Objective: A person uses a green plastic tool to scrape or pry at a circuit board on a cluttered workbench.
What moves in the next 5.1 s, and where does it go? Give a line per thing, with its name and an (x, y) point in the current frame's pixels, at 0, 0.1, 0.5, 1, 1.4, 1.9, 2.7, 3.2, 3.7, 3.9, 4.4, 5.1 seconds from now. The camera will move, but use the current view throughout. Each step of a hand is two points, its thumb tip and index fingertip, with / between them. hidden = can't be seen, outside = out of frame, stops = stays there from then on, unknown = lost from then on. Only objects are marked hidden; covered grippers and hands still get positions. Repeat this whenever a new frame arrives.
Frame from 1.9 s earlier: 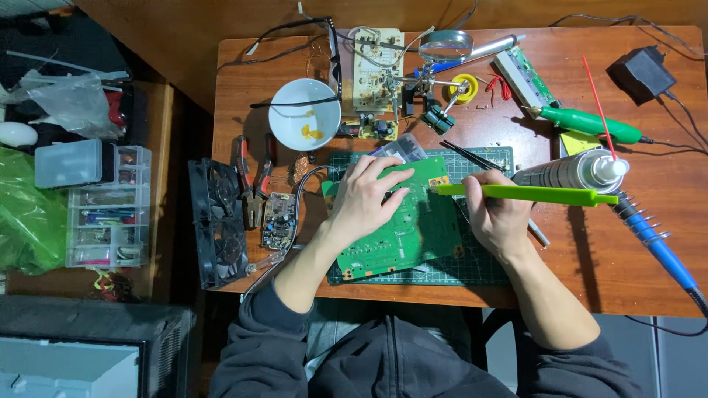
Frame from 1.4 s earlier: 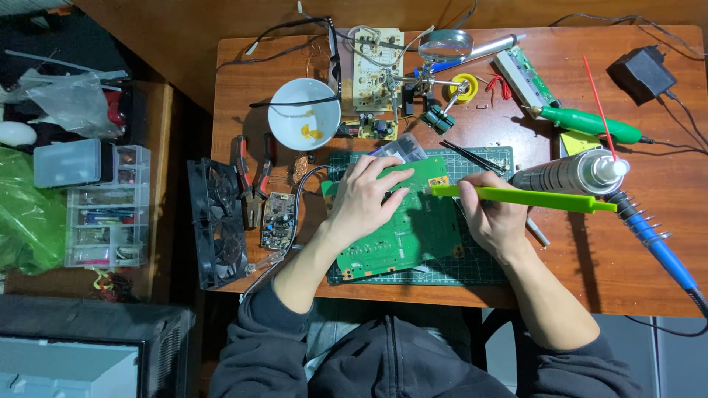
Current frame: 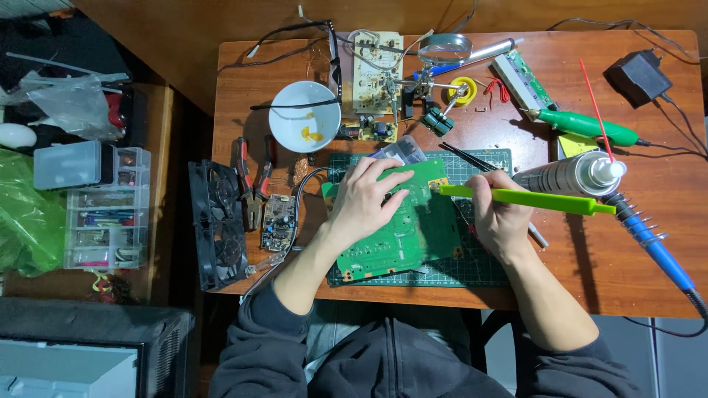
lime green plastic brush tool: (527, 199) (523, 199) (520, 201) (522, 202) (519, 198) (521, 195) (509, 202) (522, 199) stops
right hand: (479, 176)/(466, 188) (475, 178)/(462, 190) (474, 179)/(463, 191) (477, 180)/(464, 190) (457, 182)/(455, 183) (457, 180)/(459, 184) (443, 188)/(445, 188) (454, 181)/(455, 186) stops

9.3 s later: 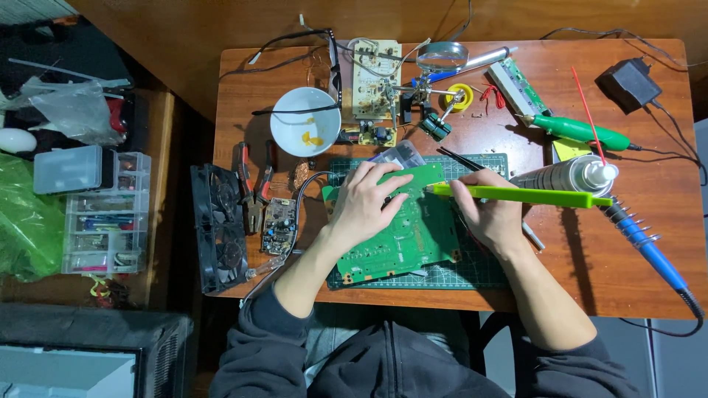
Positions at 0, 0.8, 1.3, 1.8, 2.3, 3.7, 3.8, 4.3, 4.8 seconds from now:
left hand: (405, 194)/(407, 181) (405, 194)/(408, 181) (405, 194)/(408, 181) (405, 194)/(408, 181) (405, 194)/(408, 180) (404, 194)/(407, 181) (405, 194)/(408, 181) (403, 190)/(405, 178) (394, 179)/(394, 167)

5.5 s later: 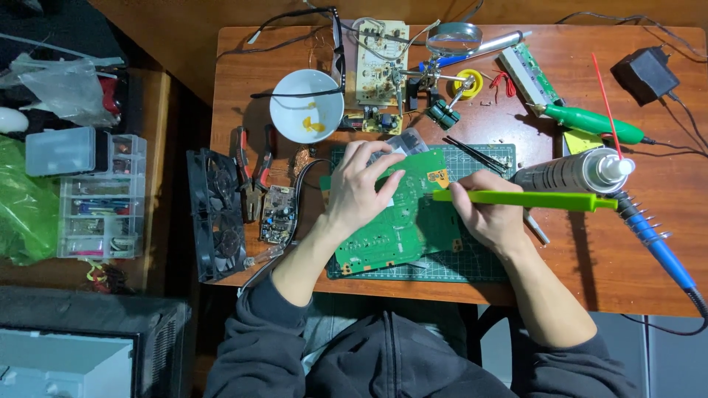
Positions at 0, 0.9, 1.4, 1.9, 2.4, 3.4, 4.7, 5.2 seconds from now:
lime green plastic brush tool: (524, 199) (527, 194) (525, 196) (533, 196) (551, 181) (526, 198) (525, 193) (548, 186)
left hand: (400, 170)/(401, 160) (402, 173)/(405, 164) (403, 174)/(405, 164) (404, 176)/(404, 165) (423, 211)/(424, 191) (428, 215)/(430, 181) (427, 223)/(429, 185) (427, 221)/(422, 197)
right hand: (450, 184)/(452, 191) (458, 184)/(463, 199) (454, 188)/(460, 204) (460, 185)/(464, 200) (485, 179)/(493, 206) (454, 181)/(458, 196) (459, 182)/(462, 199) (476, 175)/(476, 203)

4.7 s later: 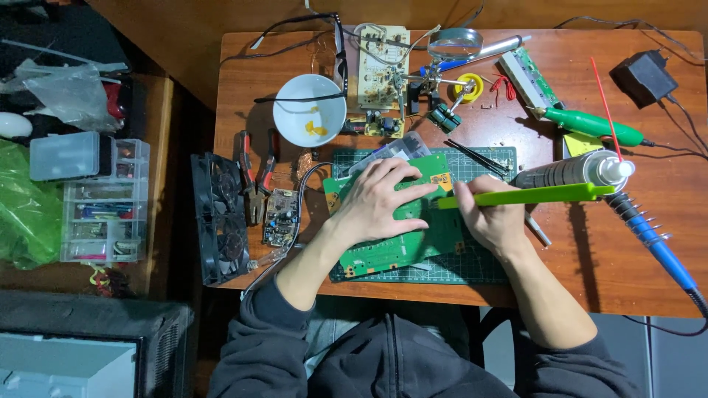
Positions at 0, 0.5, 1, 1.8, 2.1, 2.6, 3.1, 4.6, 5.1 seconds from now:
lime green plastic brush tool: (525, 196) (549, 189) (526, 195) (515, 206) (498, 215) stops
left hand: (430, 226)/(431, 189) (430, 224)/(424, 200) (413, 190)/(418, 184) (413, 190)/(418, 184) (413, 189)/(418, 184) (418, 195)/(417, 185) stops
right hand: (460, 185)/(463, 202) (477, 178)/(478, 206) (456, 185)/(458, 201) (452, 195)/(440, 206) (435, 201)/(433, 210) (435, 201)/(437, 214) (436, 202)/(439, 218) (435, 200)/(439, 208) (432, 201)/(434, 211)

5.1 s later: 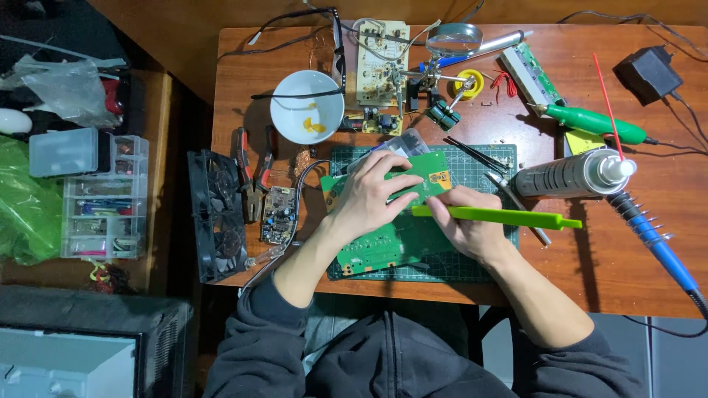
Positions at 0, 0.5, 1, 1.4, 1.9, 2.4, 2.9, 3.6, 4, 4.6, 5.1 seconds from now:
lime green plastic brush tool: (497, 217) (497, 218) (504, 214) (506, 217) (500, 220) (494, 222) (501, 217) (484, 216) (516, 205) (516, 222) (512, 237)
left hand: (416, 192)/(418, 182) (416, 191)/(418, 181) (416, 192)/(416, 181) (416, 192)/(417, 182) (416, 191)/(417, 181) (416, 191)/(417, 181) (416, 189)/(417, 178) (407, 189)/(411, 173) (415, 222)/(410, 184) (405, 213)/(419, 177) (416, 213)/(417, 162)
right hand: (431, 199)/(433, 210) (430, 202)/(432, 211) (440, 195)/(440, 205) (436, 198)/(435, 205) (434, 199)/(436, 205) (428, 204)/(430, 209) (436, 196)/(436, 206) (428, 197)/(429, 203) (453, 186)/(454, 202) (449, 189)/(454, 215) (442, 218)/(447, 239)

